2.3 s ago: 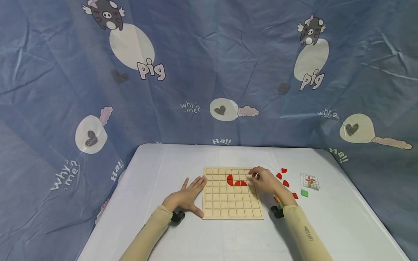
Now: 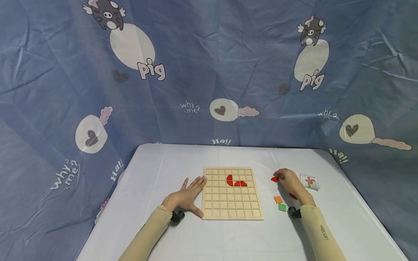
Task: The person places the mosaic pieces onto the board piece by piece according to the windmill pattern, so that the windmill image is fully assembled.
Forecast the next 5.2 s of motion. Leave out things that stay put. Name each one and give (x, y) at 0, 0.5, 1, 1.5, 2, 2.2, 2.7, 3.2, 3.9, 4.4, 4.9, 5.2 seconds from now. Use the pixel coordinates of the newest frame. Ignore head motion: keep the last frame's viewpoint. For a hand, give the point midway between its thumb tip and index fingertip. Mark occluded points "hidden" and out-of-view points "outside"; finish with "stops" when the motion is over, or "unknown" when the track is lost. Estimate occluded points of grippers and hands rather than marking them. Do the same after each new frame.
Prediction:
red quarter-circle mosaic piece: (274, 179) (274, 179) (275, 180) (274, 178) (273, 179) (271, 179) (250, 181) (232, 185) (223, 189) stops
right hand: (272, 176) (270, 179) (270, 178) (268, 181) (267, 180) (265, 180) (244, 183) (227, 187) (218, 190) stops

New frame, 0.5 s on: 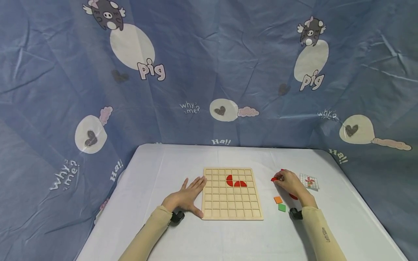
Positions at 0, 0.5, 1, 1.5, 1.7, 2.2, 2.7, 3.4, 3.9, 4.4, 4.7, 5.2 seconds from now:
red quarter-circle mosaic piece: (274, 179) (274, 180) (274, 179) (272, 179) (270, 179) (250, 181) (231, 186) (222, 189) stops
right hand: (270, 180) (270, 179) (268, 181) (267, 181) (265, 181) (244, 183) (227, 187) (218, 191) stops

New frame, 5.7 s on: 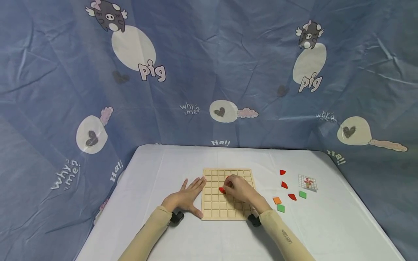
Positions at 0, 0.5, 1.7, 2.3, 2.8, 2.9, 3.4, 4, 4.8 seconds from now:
red quarter-circle mosaic piece: (284, 185) (284, 185) (284, 184) (283, 184) (282, 183) (282, 183) (280, 184) (280, 183) (260, 182)
right hand: (220, 187) (246, 179) (279, 186) (278, 186) (275, 183) (275, 183) (275, 183) (274, 185) (254, 183)

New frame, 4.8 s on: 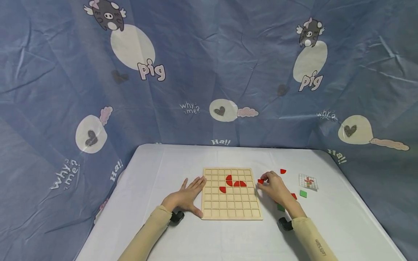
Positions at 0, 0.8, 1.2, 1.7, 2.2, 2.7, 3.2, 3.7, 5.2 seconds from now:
red quarter-circle mosaic piece: (261, 181) (232, 189) stops
right hand: (255, 183) (226, 190) (225, 191) (224, 190) (224, 190) (225, 190) (225, 190) (236, 186) (289, 197)

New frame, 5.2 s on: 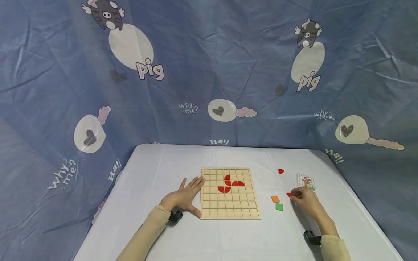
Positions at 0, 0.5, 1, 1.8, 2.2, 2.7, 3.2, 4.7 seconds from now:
red quarter-circle mosaic piece: (290, 194) (287, 193) (286, 193) (287, 192) (288, 191) (288, 191) (287, 191) (236, 190)
right hand: (287, 196) (284, 194) (284, 192) (281, 194) (282, 193) (282, 194) (283, 193) (232, 191)

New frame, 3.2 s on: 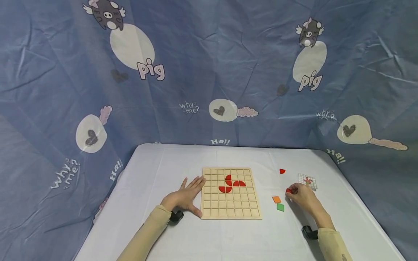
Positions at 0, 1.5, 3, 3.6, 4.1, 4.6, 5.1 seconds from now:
red quarter-circle mosaic piece: (289, 191) (237, 190) stops
right hand: (284, 193) (233, 191) (230, 190) (231, 189) (253, 174) (277, 168) (278, 172)

